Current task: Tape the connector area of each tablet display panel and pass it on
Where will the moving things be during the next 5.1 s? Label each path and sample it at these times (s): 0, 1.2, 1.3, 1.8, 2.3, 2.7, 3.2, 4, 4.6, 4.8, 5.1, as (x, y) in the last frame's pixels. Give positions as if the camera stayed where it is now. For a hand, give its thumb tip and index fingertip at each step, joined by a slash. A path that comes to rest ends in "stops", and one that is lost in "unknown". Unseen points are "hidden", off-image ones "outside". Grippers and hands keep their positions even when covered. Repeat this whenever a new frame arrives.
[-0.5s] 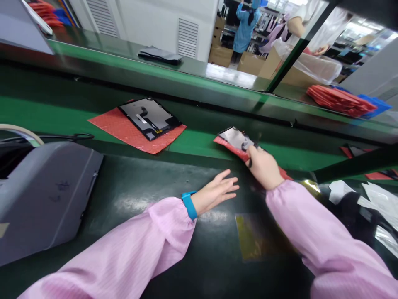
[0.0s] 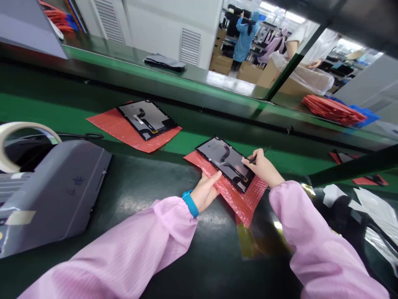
black tweezers: (254, 158) (224, 244) (222, 244) (215, 244) (215, 246) (216, 246) (225, 239) (234, 254) (214, 226) (208, 210) (197, 195)
tablet display panel: (226, 163) (187, 198) (189, 198) (191, 195) (191, 194) (191, 194) (191, 194) (190, 199) stops
red bubble wrap pouch: (231, 183) (187, 222) stops
white tape strip: hidden hidden hidden hidden hidden hidden hidden hidden (169, 234) (170, 212) (168, 202)
yellow tape piece: hidden (192, 230) (190, 230) (183, 235) (182, 236) (183, 236) (185, 236) (183, 239) stops
left hand: (224, 171)/(219, 161) (163, 237)/(173, 208) (168, 248)/(186, 226) (173, 248)/(186, 227) (172, 246)/(186, 228) (173, 246)/(186, 228) (172, 251)/(190, 240) (43, 295)/outside (176, 258)/(193, 228) (164, 225)/(177, 220) (158, 205)/(168, 205)
right hand: (242, 159)/(255, 156) (225, 236)/(219, 242) (217, 239)/(216, 242) (202, 242)/(209, 247) (200, 244)/(207, 248) (199, 244)/(206, 247) (212, 232)/(219, 240) (223, 245)/(225, 247) (186, 235)/(209, 239) (182, 213)/(205, 212) (176, 203)/(196, 202)

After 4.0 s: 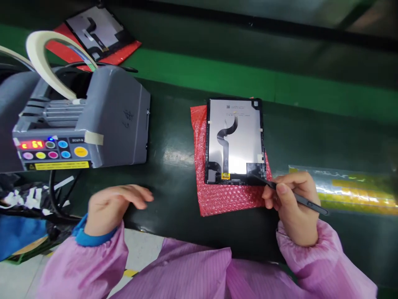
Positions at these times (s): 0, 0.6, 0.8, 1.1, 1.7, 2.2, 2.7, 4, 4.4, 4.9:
black tweezers: (294, 196) (285, 164) (267, 149) (245, 136) (244, 135) (250, 112) (326, 147) (295, 138) (315, 167) (305, 165)
tablet display panel: (235, 141) (235, 141) (235, 141) (231, 140) (231, 139) (231, 140) (245, 128) (169, 4) stops
red bubble wrap pouch: (228, 164) (228, 164) (228, 164) (228, 164) (228, 164) (228, 164) (232, 146) (181, 26) stops
tablet display panel: outside outside outside outside outside outside outside (295, 107) (271, 155) (257, 155)
red bubble wrap pouch: outside outside outside outside outside outside outside (273, 102) (251, 134) (249, 158)
white tape strip: hidden (241, 154) (222, 135) (212, 132) (213, 134) (219, 138) (159, 10) stops
left hand: (127, 193)/(145, 201) (224, 189)/(242, 166) (209, 160)/(221, 158) (201, 143)/(210, 144) (208, 153)/(218, 148) (208, 153)/(217, 150) (225, 178)/(249, 165) (288, 109)/(284, 102) (257, 131)/(260, 134) (241, 126)/(245, 126)
right hand: (279, 186)/(279, 188) (244, 169)/(274, 177) (233, 150)/(260, 152) (220, 142)/(242, 144) (220, 138)/(240, 140) (222, 123)/(239, 114) (297, 146)/(313, 147) (284, 143)/(285, 148) (296, 160)/(314, 167) (292, 157)/(306, 163)

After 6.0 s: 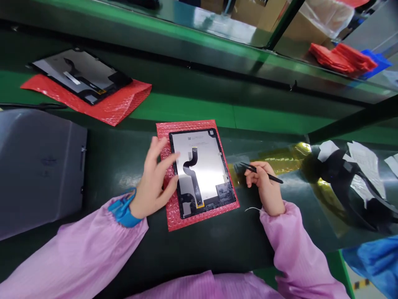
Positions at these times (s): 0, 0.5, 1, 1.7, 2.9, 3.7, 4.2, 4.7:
black tweezers: (261, 172) (254, 174) (243, 206) (234, 209) (232, 212) (240, 205) (255, 202) (250, 222)
tablet display panel: (202, 172) (202, 170) (201, 172) (200, 168) (200, 164) (200, 164) (203, 169) (203, 169)
yellow tape piece: (236, 166) (231, 167) (213, 196) (206, 202) (202, 202) (204, 202) (202, 206) (202, 206)
left hand: (175, 176)/(180, 153) (189, 213)/(202, 190) (186, 212)/(201, 196) (185, 214)/(203, 208) (185, 212)/(205, 206) (194, 217)/(207, 208) unknown
right hand: (259, 165)/(253, 165) (241, 166)/(247, 173) (231, 196)/(237, 204) (223, 202)/(230, 210) (214, 211)/(222, 213) (225, 200)/(232, 205) (243, 193)/(248, 201) (235, 223)/(230, 218)

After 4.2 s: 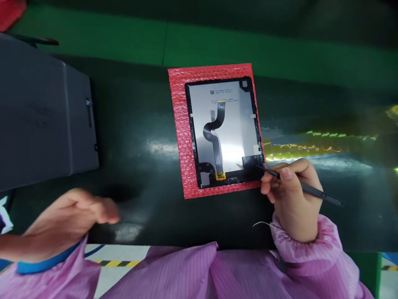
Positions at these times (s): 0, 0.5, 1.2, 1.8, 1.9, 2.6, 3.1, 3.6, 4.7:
black tweezers: (300, 184) (299, 217) (235, 139) (229, 137) (237, 116) (289, 129) (326, 166) (311, 152) (310, 129)
tablet display panel: (225, 132) (225, 132) (225, 132) (218, 135) (217, 135) (220, 138) (224, 80) outside hidden
red bubble wrap pouch: (216, 130) (216, 130) (216, 130) (216, 130) (216, 130) (213, 137) (216, 85) outside hidden
white tape strip: hidden (140, 203) (209, 140) (207, 136) (206, 136) (204, 139) (205, 89) hidden hidden
yellow tape piece: (220, 176) (220, 176) (220, 176) (220, 176) (220, 176) (220, 176) (219, 127) hidden hidden
right hand: (282, 170)/(285, 181) (273, 213)/(262, 201) (201, 146)/(232, 144) (201, 136)/(226, 134) (200, 133)/(229, 124) (266, 124)/(283, 127) (304, 160)/(310, 159) (294, 145)/(298, 147) (294, 116)/(293, 125)

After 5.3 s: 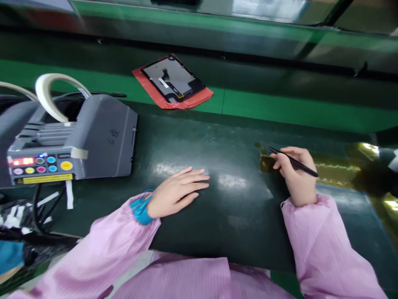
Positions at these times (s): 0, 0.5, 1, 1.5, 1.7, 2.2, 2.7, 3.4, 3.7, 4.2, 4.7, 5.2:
black tweezers: (294, 162) (275, 166) (238, 181) (253, 180) (250, 179) (248, 178) (270, 177) (284, 180) (315, 166) (317, 153) (314, 161) (262, 175)
white tape strip: (69, 194) (69, 194) (69, 194) (69, 194) (69, 194) (69, 194) (69, 194) (61, 193) (154, 174) (200, 142) (198, 142) (196, 139)
yellow tape piece: (258, 145) (263, 145) (214, 184) (207, 157) (218, 160) (222, 164) (242, 164) (252, 173) (261, 165) (277, 152) (293, 138) (231, 155)
left hand: (196, 194)/(209, 189) (177, 192)/(188, 187) (213, 184)/(210, 173) (203, 164)/(212, 156) (211, 179)/(219, 156) (215, 182)/(218, 162) (182, 172)/(188, 162) (61, 205)/(71, 223) (157, 191)/(163, 190) (206, 160)/(210, 148) (203, 158)/(210, 149) (202, 159)/(210, 145)
right hand: (279, 155)/(282, 154) (260, 159)/(264, 161) (233, 181)/(237, 184) (254, 173)/(241, 164) (245, 176)/(243, 173) (246, 173)/(243, 174) (267, 170)/(262, 175) (272, 174)/(269, 176) (300, 156)/(298, 151) (291, 158)/(296, 150) (327, 157)/(298, 152) (262, 175)/(254, 170)

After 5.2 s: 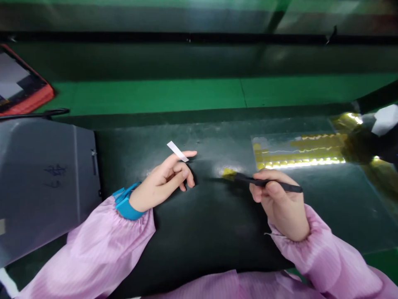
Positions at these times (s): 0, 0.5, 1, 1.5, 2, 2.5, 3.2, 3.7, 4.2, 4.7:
black tweezers: (267, 183) (296, 177) (301, 176) (301, 176) (300, 176) (300, 177) (300, 177) (300, 174) stops
yellow tape piece: (228, 174) (256, 162) (261, 160) (261, 160) (260, 162) (259, 162) (258, 162) (260, 160) stops
right hand: (268, 184)/(256, 178) (298, 180)/(287, 170) (302, 176)/(293, 168) (300, 177)/(293, 169) (299, 177)/(291, 169) (298, 180)/(289, 173) (299, 180)/(289, 172) (302, 175)/(292, 169) (303, 171)/(294, 164) (303, 172)/(293, 167)

